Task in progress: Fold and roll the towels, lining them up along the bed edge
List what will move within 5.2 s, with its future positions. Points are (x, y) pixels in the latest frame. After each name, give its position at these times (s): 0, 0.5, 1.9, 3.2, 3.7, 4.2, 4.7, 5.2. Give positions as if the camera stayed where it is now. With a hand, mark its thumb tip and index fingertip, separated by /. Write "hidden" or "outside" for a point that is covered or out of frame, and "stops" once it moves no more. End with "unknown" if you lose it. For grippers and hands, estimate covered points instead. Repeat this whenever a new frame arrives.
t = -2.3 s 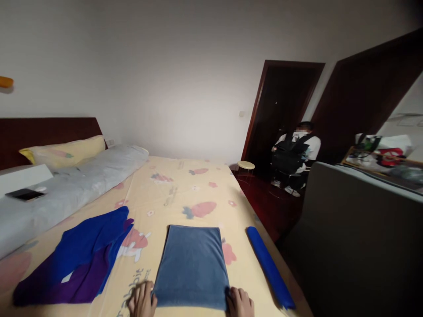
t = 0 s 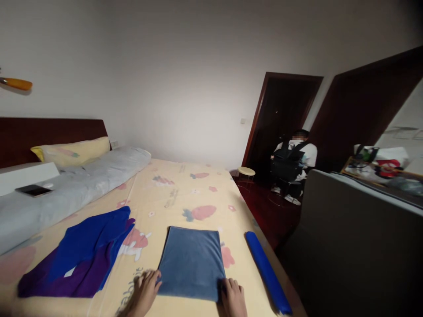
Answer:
left hand: (156, 282)/(161, 281) (163, 288)/(163, 283) (156, 294)/(168, 283) (157, 283)/(164, 277) (171, 289)/(180, 275) (175, 287)/(181, 271) (178, 290)/(185, 272) (178, 287)/(190, 273)

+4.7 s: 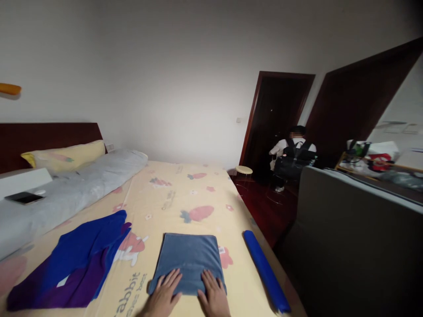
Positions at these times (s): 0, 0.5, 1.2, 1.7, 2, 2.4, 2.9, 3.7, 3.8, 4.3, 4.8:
gray-blue towel: (189, 264) (189, 263) (188, 270) (188, 263) (188, 264) (188, 263) (189, 263) (188, 263) (189, 264) (186, 271) (187, 273)
left hand: (177, 294)/(183, 275) (176, 291)/(188, 276) (153, 305)/(172, 286) (165, 284)/(173, 273) (174, 288)/(187, 277) (176, 286)/(186, 269) (176, 282)/(185, 268) (158, 286)/(166, 276) (154, 290)/(166, 275) (151, 294)/(162, 283) (173, 295)/(179, 276)
right hand: (200, 292)/(199, 274) (196, 295)/(189, 279) (212, 299)/(207, 290) (208, 282)/(202, 277) (196, 292)/(187, 278) (194, 287)/(190, 270) (198, 279)/(197, 263) (213, 289)/(208, 277) (216, 292)/(209, 276) (216, 294)/(210, 280) (199, 294)/(199, 276)

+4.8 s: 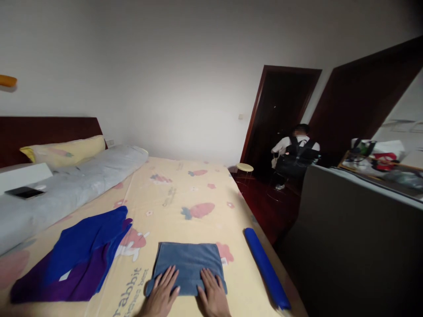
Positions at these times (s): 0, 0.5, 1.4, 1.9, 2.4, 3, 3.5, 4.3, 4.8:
left hand: (174, 290)/(180, 271) (179, 280)/(179, 264) (167, 281)/(174, 270) (154, 284)/(161, 278) (179, 283)/(186, 267) (181, 269)/(181, 257) (180, 263)/(180, 251) (153, 284)/(162, 270) unknown
right hand: (200, 289)/(200, 271) (201, 277)/(202, 265) (214, 286)/(210, 270) (221, 288)/(216, 285) (194, 283)/(193, 267) (201, 268)/(202, 259) (200, 263)/(201, 254) (219, 286)/(214, 272) (215, 279)/(210, 269)

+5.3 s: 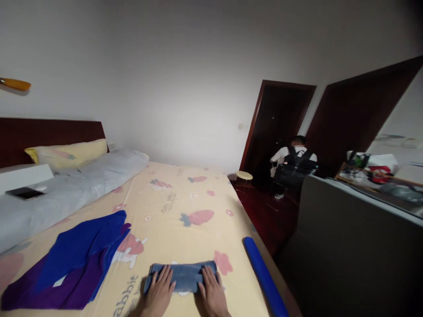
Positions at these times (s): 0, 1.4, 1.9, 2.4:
left hand: (174, 284)/(177, 270) (167, 265)/(168, 252) (179, 287)/(186, 271) (174, 268)/(176, 255)
right hand: (198, 286)/(197, 271) (204, 267)/(204, 255) (188, 292)/(187, 273) (198, 269)/(196, 255)

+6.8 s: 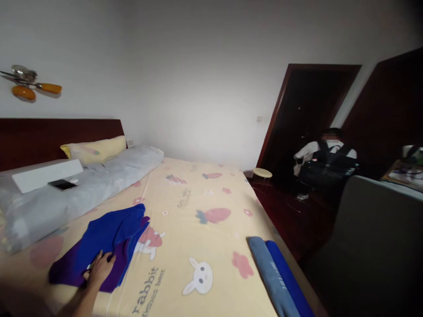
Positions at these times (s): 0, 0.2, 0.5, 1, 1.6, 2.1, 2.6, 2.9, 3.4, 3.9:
royal blue towel: (107, 233) (106, 234) (107, 232) (105, 232) (182, 295) (200, 295) (205, 288) (207, 270) (207, 262) (202, 270)
left hand: (110, 255)/(111, 253) (114, 249)/(117, 247) (121, 240)/(122, 238) (136, 211)/(138, 205) (196, 291)/(199, 276) outside/(186, 300) (170, 275)/(172, 271) (161, 250)/(160, 248) (149, 240)/(150, 240) unknown

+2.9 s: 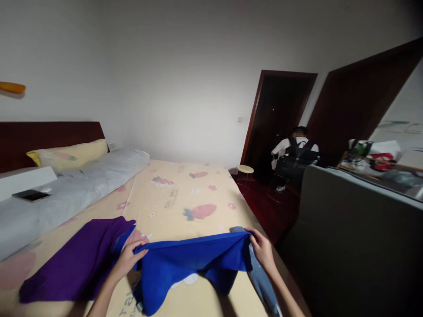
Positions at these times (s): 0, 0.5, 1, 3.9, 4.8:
royal blue towel: (192, 260) (190, 252) (188, 261) (175, 250) (175, 251)
left hand: (147, 248)/(146, 247) (134, 239)/(135, 240) unknown
right hand: (249, 235)/(245, 231) (254, 228)/(253, 228) (248, 229)/(248, 231) (224, 245)/(227, 239) (226, 247)/(229, 239)

